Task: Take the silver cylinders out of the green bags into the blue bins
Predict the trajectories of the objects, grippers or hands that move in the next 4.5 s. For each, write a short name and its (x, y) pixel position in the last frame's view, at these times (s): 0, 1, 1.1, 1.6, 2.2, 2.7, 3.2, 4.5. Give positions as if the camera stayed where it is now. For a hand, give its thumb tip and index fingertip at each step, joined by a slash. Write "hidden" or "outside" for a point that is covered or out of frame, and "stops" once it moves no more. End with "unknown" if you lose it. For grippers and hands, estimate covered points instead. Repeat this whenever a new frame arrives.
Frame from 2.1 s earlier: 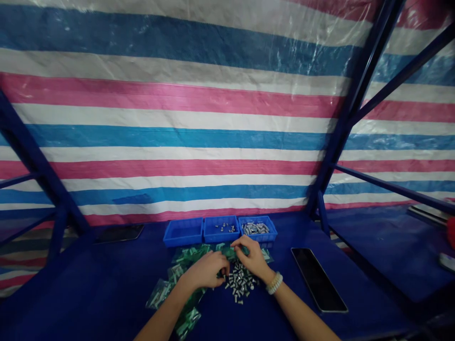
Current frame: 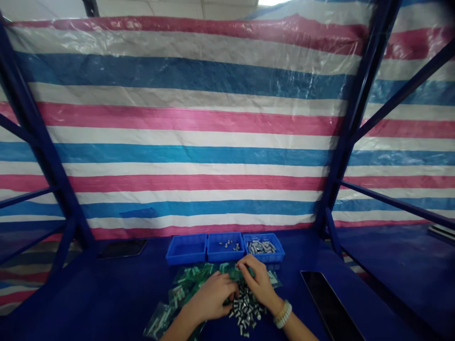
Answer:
small silver cylinder: hidden (233, 269) (235, 268) (233, 260) hidden hidden hidden hidden
small silver cylinder: hidden hidden hidden hidden hidden (231, 279) (233, 265) hidden
left hand: (230, 307)/(237, 302) (235, 276)/(234, 267) (236, 277)/(234, 267) (230, 257)/(231, 257) (234, 318)/(233, 305) (230, 283)/(227, 284) (233, 266)/(231, 263) (234, 286)/(239, 286)
right hand: (242, 264)/(237, 270) (239, 270)/(236, 271) (239, 269)/(236, 271) (242, 264)/(237, 270) (249, 258)/(243, 263) (247, 259)/(241, 264) (239, 272)/(234, 264) (248, 264)/(242, 268)

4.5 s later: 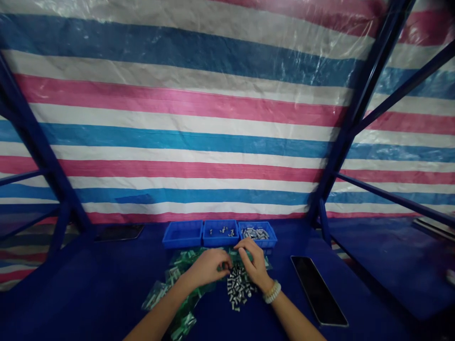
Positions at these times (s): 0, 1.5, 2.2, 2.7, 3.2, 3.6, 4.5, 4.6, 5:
small silver cylinder: hidden (228, 258) (224, 230) hidden hidden hidden hidden hidden hidden
left hand: (226, 269)/(231, 269) (227, 261)/(226, 258) (224, 234)/(225, 229) (228, 291)/(230, 290) (223, 258)/(222, 255) (225, 261)/(224, 254) (227, 247)/(227, 239) (227, 266)/(230, 262) (228, 285)/(232, 282)
right hand: (241, 249)/(235, 253) (231, 257)/(229, 260) (236, 251)/(230, 253) (238, 250)/(232, 252) (230, 260)/(225, 255) (230, 257)/(228, 257) (246, 251)/(237, 248) stops

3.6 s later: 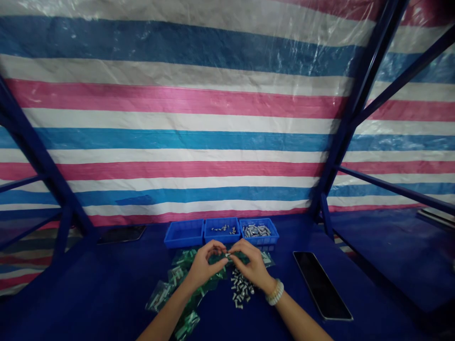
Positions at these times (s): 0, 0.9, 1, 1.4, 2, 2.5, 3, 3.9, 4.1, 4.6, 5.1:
small silver cylinder: hidden hidden hidden hidden (228, 249) (229, 256) (227, 240) hidden hidden hidden hidden
left hand: (226, 259)/(225, 252) (228, 245)/(228, 237) (229, 264)/(232, 259) (230, 283)/(234, 280) (225, 254)/(226, 252) (227, 258)/(228, 253) (226, 239)/(227, 238) (230, 271)/(234, 264) (230, 269)/(233, 266) (228, 258)/(229, 256) (231, 261)/(226, 255)
right hand: (231, 255)/(229, 256) (247, 248)/(238, 246) (248, 248)/(240, 247) (247, 249)/(239, 249) (237, 256)/(229, 249) (232, 255)/(230, 256) (235, 255)/(228, 259) (242, 245)/(236, 245) (241, 246)/(235, 246) (239, 248)/(233, 246) (232, 256)/(229, 257)

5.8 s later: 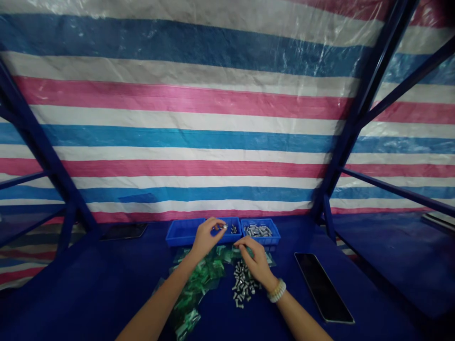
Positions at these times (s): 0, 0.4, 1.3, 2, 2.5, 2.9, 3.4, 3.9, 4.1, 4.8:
small silver cylinder: hidden hidden hidden (230, 251) (231, 251) (228, 226) hidden hidden hidden hidden
small silver cylinder: hidden hidden hidden hidden hidden hidden hidden hidden (232, 261) (232, 248)
left hand: (224, 230)/(225, 227) (235, 266)/(238, 264) (229, 274)/(229, 270) (229, 253)/(229, 251) (231, 254)/(230, 252) (226, 229)/(228, 227) (232, 276)/(233, 274) (232, 272)/(235, 273) (232, 263)/(235, 263) (231, 250)/(231, 248)
right hand: (240, 245)/(234, 248) (244, 242)/(237, 244) (242, 243)/(236, 246) (234, 253)/(231, 252) (234, 250)/(233, 256) (239, 245)/(235, 249) (243, 242)/(238, 245) (242, 243)/(237, 247) (241, 244)/(236, 244) (236, 250)/(233, 251)

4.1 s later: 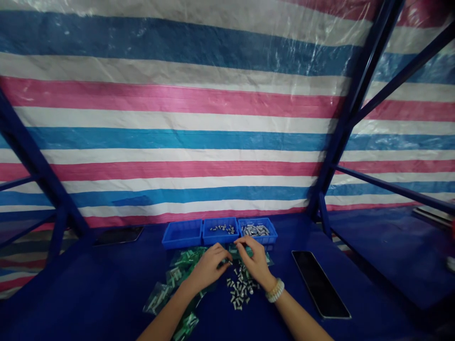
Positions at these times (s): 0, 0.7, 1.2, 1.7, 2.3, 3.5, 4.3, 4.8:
small silver cylinder: (230, 262) (230, 249) (227, 240) hidden hidden hidden hidden hidden
small silver cylinder: hidden hidden hidden hidden (231, 268) (231, 289) (231, 247) hidden
left hand: (230, 264)/(233, 264) (228, 251)/(229, 249) (226, 240)/(227, 238) (226, 275)/(232, 274) (227, 271)/(232, 273) (233, 298)/(230, 285) (229, 246)/(229, 245) (230, 287)/(237, 280)
right hand: (239, 244)/(234, 245) (234, 250)/(231, 252) (234, 248)/(231, 255) (245, 239)/(240, 244) (262, 265)/(258, 262) (235, 287)/(232, 290) (246, 275)/(238, 280) (259, 289)/(251, 291)

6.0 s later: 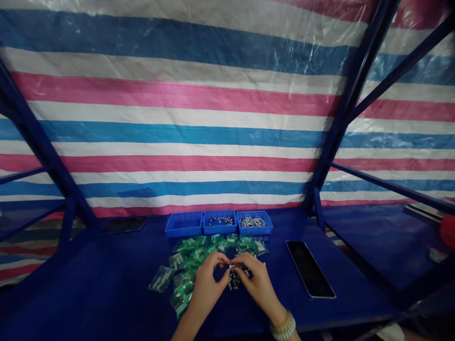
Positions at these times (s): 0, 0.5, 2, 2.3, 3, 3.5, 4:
small silver cylinder: hidden hidden hidden hidden (230, 277) (229, 275) (230, 252)
left hand: (226, 268)/(229, 264) (226, 270)/(226, 265) (228, 283)/(232, 275) (223, 284)/(232, 281) (232, 280)/(228, 278) (231, 280)/(228, 276) (226, 250)/(229, 250)

